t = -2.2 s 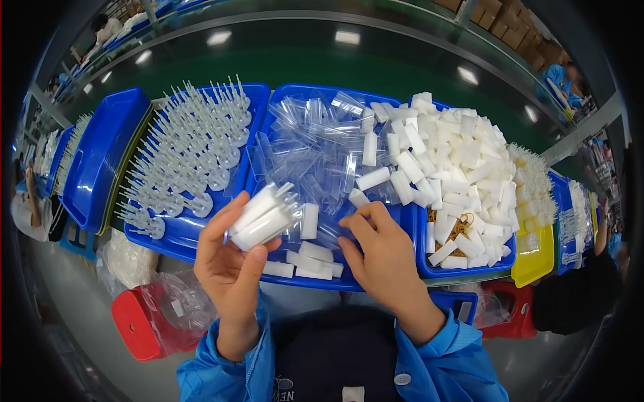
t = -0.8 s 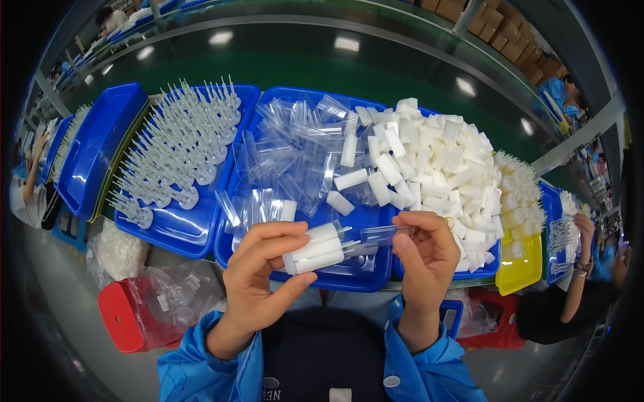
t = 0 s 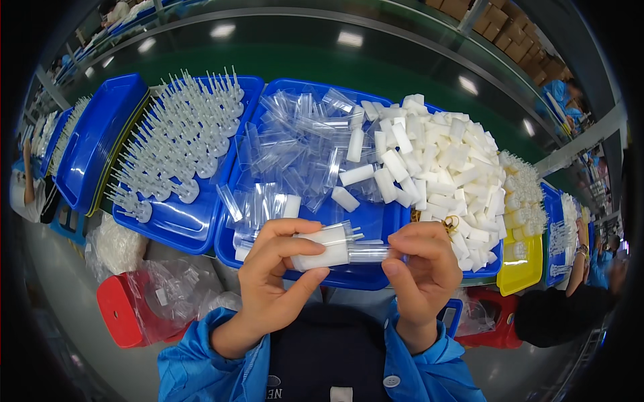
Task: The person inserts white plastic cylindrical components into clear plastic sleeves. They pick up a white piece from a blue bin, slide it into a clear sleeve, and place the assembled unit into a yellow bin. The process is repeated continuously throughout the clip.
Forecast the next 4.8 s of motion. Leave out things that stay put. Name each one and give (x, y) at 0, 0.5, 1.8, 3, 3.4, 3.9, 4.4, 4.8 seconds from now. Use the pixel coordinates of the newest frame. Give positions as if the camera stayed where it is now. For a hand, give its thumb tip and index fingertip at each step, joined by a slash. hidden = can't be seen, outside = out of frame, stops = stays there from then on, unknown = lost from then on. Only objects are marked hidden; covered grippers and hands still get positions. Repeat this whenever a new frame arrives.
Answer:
white pronged holder filled with foam pieces: (322, 248) (323, 247) (328, 248) (339, 273) (352, 273) (336, 269) (263, 237) (302, 251)
yellow rubber band: hidden hidden hidden hidden (468, 209) (437, 239) (382, 212) (429, 219)
left hand: (323, 270)/(323, 247) (324, 270)/(321, 245) (332, 271)/(331, 256) (335, 285)/(315, 254) (344, 288)/(331, 250) (298, 260)/(330, 232) (238, 233)/(271, 209) (274, 247)/(298, 218)
right hand: (382, 262)/(394, 241) (384, 258)/(394, 236) (381, 242)/(386, 216) (390, 279)/(417, 239) (465, 205)/(468, 205) (447, 237)/(463, 240) (398, 198)/(414, 211) (422, 241)/(416, 203)

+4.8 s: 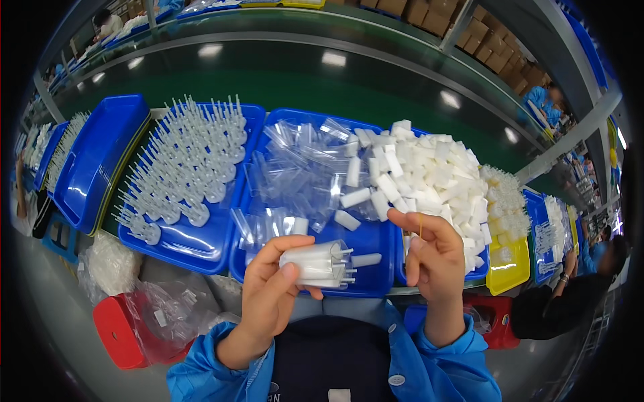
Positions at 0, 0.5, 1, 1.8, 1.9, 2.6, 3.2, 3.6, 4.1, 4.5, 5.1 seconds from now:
white pronged holder filled with foam pieces: (317, 265) (368, 279) (355, 277) (384, 279) (387, 276) (524, 263) (508, 252) hidden hidden hidden hidden
yellow rubber band: (420, 232) (382, 254) (339, 275) (367, 275) (366, 273) hidden hidden hidden hidden hidden hidden
handful of white foam pieces: hidden hidden hidden hidden hidden hidden hidden hidden (405, 143) (403, 139) (409, 172)
left hand: (291, 264)/(308, 238) (334, 274)/(358, 248) (338, 294)/(336, 253) (348, 261)/(370, 248) (348, 262)/(371, 250) (385, 332)/(402, 295) (383, 333)/(403, 310) (248, 261)/(243, 257) (206, 236)/(188, 224) (213, 231)/(198, 220) (208, 231)/(197, 209)
right hand: (415, 250)/(408, 220) (381, 293)/(386, 268) (404, 293)/(396, 243) (350, 298)/(375, 240) (348, 296)/(368, 246) (515, 253)/(523, 255) (489, 260)/(512, 250) (515, 254)/(539, 248) (439, 203)/(440, 183) (388, 133)/(390, 118) (407, 171)/(409, 164)

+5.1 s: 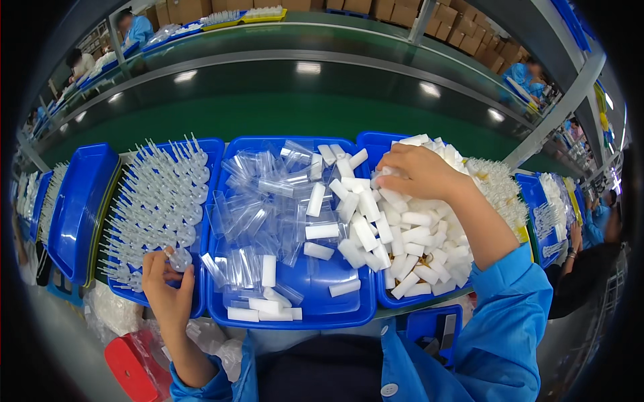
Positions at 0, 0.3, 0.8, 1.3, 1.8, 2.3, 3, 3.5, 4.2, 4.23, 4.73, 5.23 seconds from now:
white plastic pronged holder: (176, 258) (161, 274) (203, 294) (255, 288) (255, 293) (267, 285) (304, 283) (336, 293) (298, 295) (301, 294) (320, 298) (319, 305)
handful of white foam pieces: (383, 183) (380, 183) (350, 203) hidden hidden hidden hidden hidden hidden hidden hidden hidden
pair of white foam pieces: hidden hidden hidden hidden hidden (401, 277) (397, 269) (375, 266) (361, 279) (363, 270) (372, 267) (361, 292)
left hand: (187, 273)/(173, 254) (177, 286)/(154, 266) (223, 306)/(199, 277) (281, 298)/(254, 266) (278, 304)/(249, 268) (277, 301)/(250, 264) (300, 308)/(280, 273) (322, 319)/(304, 273) (287, 315)/(271, 273) (291, 316)/(276, 275) (310, 322)/(294, 281) (312, 326)/(296, 284)
right hand: (381, 183)/(384, 173) (382, 185)/(384, 165) (289, 333)/(271, 319) (319, 260)/(308, 234) (285, 229)/(285, 205) (393, 285)/(397, 263) (396, 275)/(404, 271) (369, 269)/(380, 268) (370, 284)/(349, 272) (377, 277)/(357, 262) (390, 276)/(383, 266) (377, 297)/(368, 283)

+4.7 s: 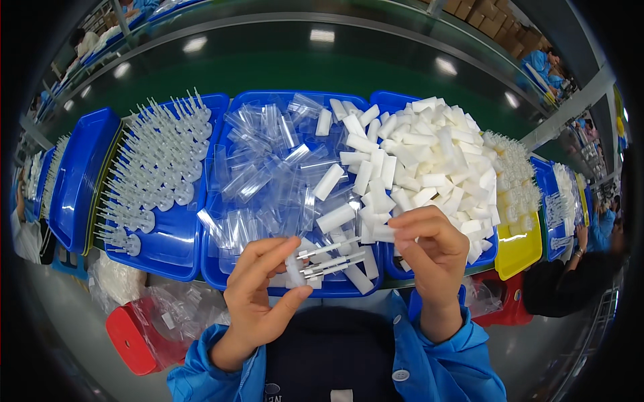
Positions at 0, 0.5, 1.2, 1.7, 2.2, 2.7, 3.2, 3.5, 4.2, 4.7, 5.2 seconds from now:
white plastic pronged holder: (322, 260) (321, 268) (332, 273) (330, 271) (329, 278) (325, 280) (257, 239) (253, 236) (300, 259) (310, 259) (321, 265)
pair of white foam pieces: (382, 231) (369, 258) (349, 272) (345, 268) (341, 281) (333, 282) (259, 245) (256, 241) (306, 267) (317, 268) hidden
pair of white foam pieces: hidden hidden hidden hidden hidden hidden (306, 253) (313, 250) (360, 231) (355, 250) (320, 267)
left hand: (310, 289)/(296, 241) (312, 293)/(297, 244) (325, 299)/(314, 246) (323, 297)/(312, 248) (324, 303)/(315, 250) (323, 303)/(314, 254) (258, 270)/(223, 230) (255, 266)/(222, 226) (294, 283)/(270, 241) (305, 284)/(287, 241) (316, 288)/(301, 246)
right hand: (401, 243)/(395, 230) (385, 266)/(377, 247) (373, 281)/(360, 263) (351, 282)/(351, 258) (350, 304)/(347, 278) (337, 290)/(331, 280) (387, 217)/(379, 200) (326, 263)/(322, 243) (383, 236)/(386, 229) (379, 251)/(376, 239) (352, 266)/(344, 255)

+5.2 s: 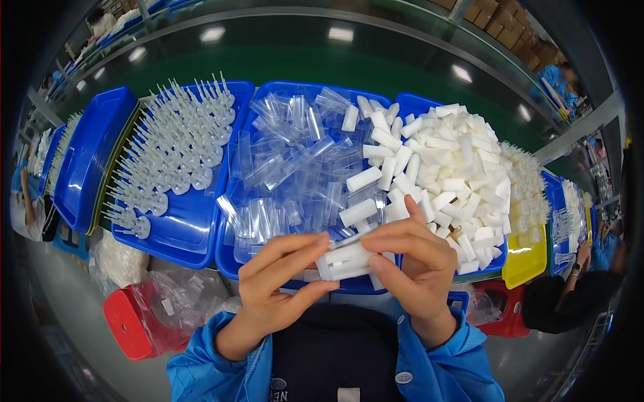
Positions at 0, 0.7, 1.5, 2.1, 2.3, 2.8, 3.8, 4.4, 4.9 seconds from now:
white plastic pronged holder: (342, 259) (256, 218) (325, 251) (330, 251) (332, 251) (346, 259) (308, 242) (320, 245) (327, 249)
pair of white foam pieces: (347, 260) (258, 223) (328, 257) (332, 258) (335, 262) hidden hidden hidden hidden
pair of white foam pieces: hidden (391, 217) (393, 225) (379, 245) (381, 240) (349, 254) (314, 249) (325, 255) (333, 260)
pair of white foam pieces: hidden hidden hidden hidden hidden hidden (375, 161) (390, 218) (387, 231)
left hand: (334, 282)/(325, 239) (243, 248)/(217, 202) (309, 275)/(298, 237) (311, 275)/(308, 233) (310, 274)/(311, 236) (327, 280)/(329, 241) (302, 268)/(283, 225) (308, 270)/(295, 230) (314, 274)/(305, 236)
right hand: (374, 262)/(368, 250) (379, 231)/(378, 212) (405, 228)/(407, 220) (392, 245)/(396, 232) (392, 241)/(395, 227) (368, 258)/(367, 243) (383, 181)/(381, 163) (399, 229)/(396, 211) (400, 240)/(402, 224)

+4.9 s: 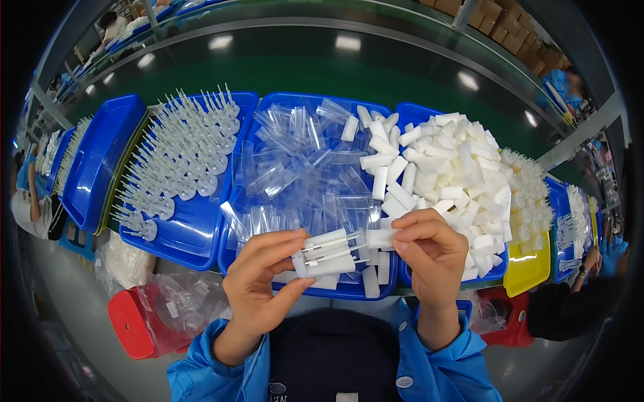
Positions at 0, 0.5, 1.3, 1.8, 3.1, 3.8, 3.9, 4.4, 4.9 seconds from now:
white plastic pronged holder: (325, 254) (329, 251) (330, 254) (298, 237) (313, 238) (322, 241) (321, 240) (319, 242) hidden
pair of white foam pieces: (383, 238) (374, 244) (334, 261) (302, 247) hidden hidden hidden hidden hidden
pair of white foam pieces: hidden hidden hidden hidden (374, 229) (368, 232) (366, 231) (365, 240) (370, 240)
left hand: (312, 278)/(303, 241) (309, 275)/(307, 238) (313, 276)/(308, 238) (283, 267)/(269, 227) (304, 267)/(285, 243) (311, 272)/(294, 264) (310, 271)/(293, 263) (307, 269)/(290, 256) unknown
right hand: (397, 247)/(398, 231) (384, 255)/(386, 236) (376, 248)/(367, 242) (367, 216)/(361, 192) (397, 221)/(389, 207) (388, 224)/(378, 210) (384, 226)/(374, 211) (382, 241)/(375, 223) (387, 237)/(381, 221)

